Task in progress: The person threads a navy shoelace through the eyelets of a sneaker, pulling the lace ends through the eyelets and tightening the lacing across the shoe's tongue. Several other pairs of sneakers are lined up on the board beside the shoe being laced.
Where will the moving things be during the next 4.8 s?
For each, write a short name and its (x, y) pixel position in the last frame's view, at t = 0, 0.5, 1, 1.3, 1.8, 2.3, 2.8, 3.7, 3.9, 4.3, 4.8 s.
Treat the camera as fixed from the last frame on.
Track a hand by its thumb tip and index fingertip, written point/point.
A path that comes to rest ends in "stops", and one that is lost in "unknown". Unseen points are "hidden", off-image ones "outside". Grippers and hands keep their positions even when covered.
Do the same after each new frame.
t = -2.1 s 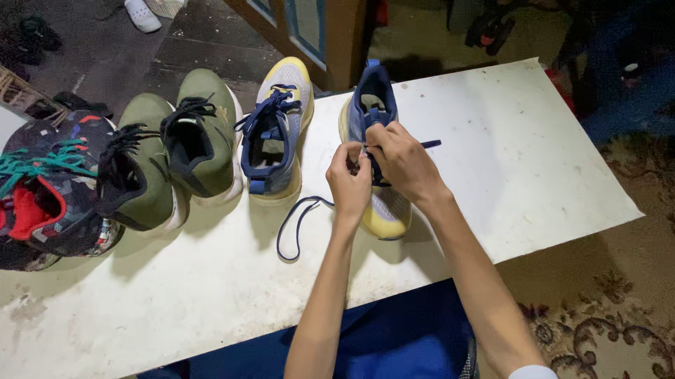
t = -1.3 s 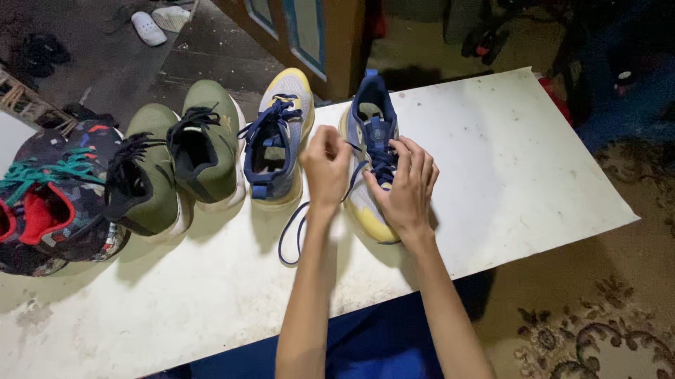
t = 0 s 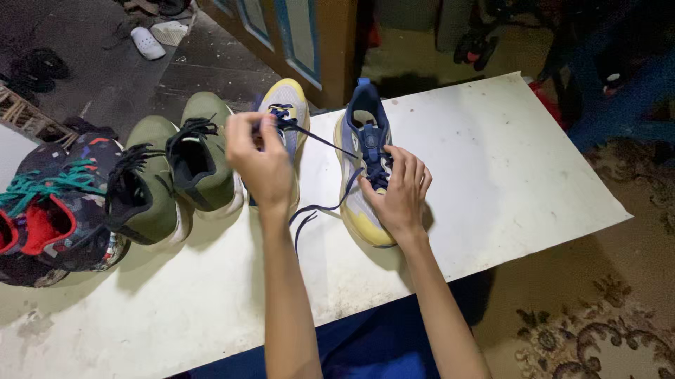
navy shoelace: (359, 163) (365, 165) (367, 160) (356, 163) (361, 168) (352, 170) (351, 172) (371, 168) (372, 169) (375, 169) (377, 171)
left hand: (268, 116)/(268, 122) (342, 141)/(319, 125) (348, 147)/(348, 146) (298, 120)/(301, 115) (314, 167)/(273, 136) (308, 226)/(302, 220) (305, 226)/(301, 225) (355, 164)/(354, 156) (356, 166)/(355, 155) (366, 162)/(362, 152) (370, 158)/(367, 149)
right hand: (362, 182)/(388, 146) (363, 182)/(388, 147) (363, 182)/(388, 147) (361, 182)/(387, 149) (364, 180)/(390, 147) (362, 179)/(390, 147) (384, 136)/(390, 119) (376, 133)/(374, 125) stops

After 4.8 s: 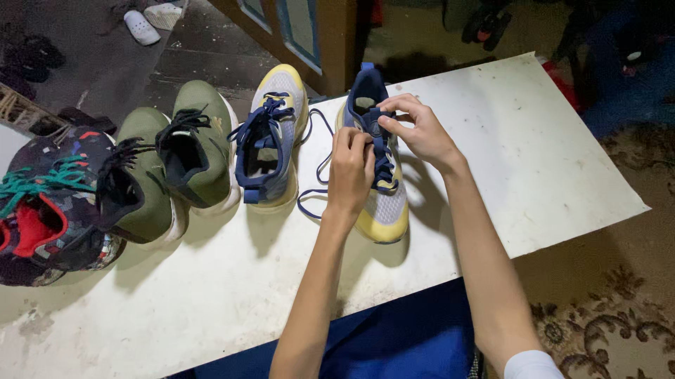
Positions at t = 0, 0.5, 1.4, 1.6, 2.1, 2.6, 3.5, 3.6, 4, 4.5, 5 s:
navy shoelace: (380, 161) (380, 162) (378, 161) (378, 160) (374, 160) (387, 139) (383, 144) (389, 138) (393, 136) (384, 149) (377, 146)
left hand: (373, 148)/(369, 139) (365, 143)/(366, 119) (367, 153)/(368, 114) (366, 147)/(365, 120) (367, 139)/(363, 117) (369, 134)/(366, 111) (366, 134)/(364, 112) (367, 132)/(365, 110) (365, 126)/(362, 98) (389, 145)/(385, 135) (340, 128)/(344, 127)
right hand: (381, 122)/(378, 116) (392, 152)/(390, 134) (384, 145)/(389, 141) (385, 146)/(387, 143) (386, 146)/(389, 143) (501, 88)/(499, 81) (411, 131)/(413, 128) (448, 113)/(449, 113) (448, 113)/(448, 115) (391, 112)/(404, 106) (388, 131)/(384, 137)

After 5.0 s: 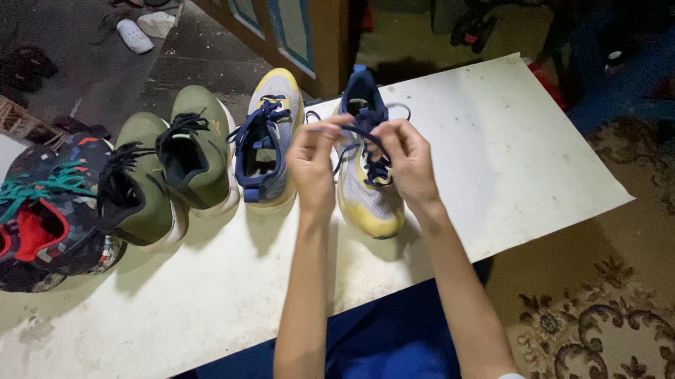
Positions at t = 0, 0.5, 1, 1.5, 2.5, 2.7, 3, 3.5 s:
navy shoelace: (371, 145) (361, 138) (379, 152) (379, 154) (380, 158) stops
left hand: (335, 128)/(339, 127) (311, 125)/(309, 122) (374, 154)/(372, 146) (375, 145)/(370, 135) (375, 147)/(370, 140) (379, 147)/(372, 139) (379, 141)/(372, 137) (378, 141)/(376, 136)
right hand: (382, 130)/(378, 136) (392, 134)/(395, 123) (380, 140)/(390, 136) (390, 139)/(388, 140) stops

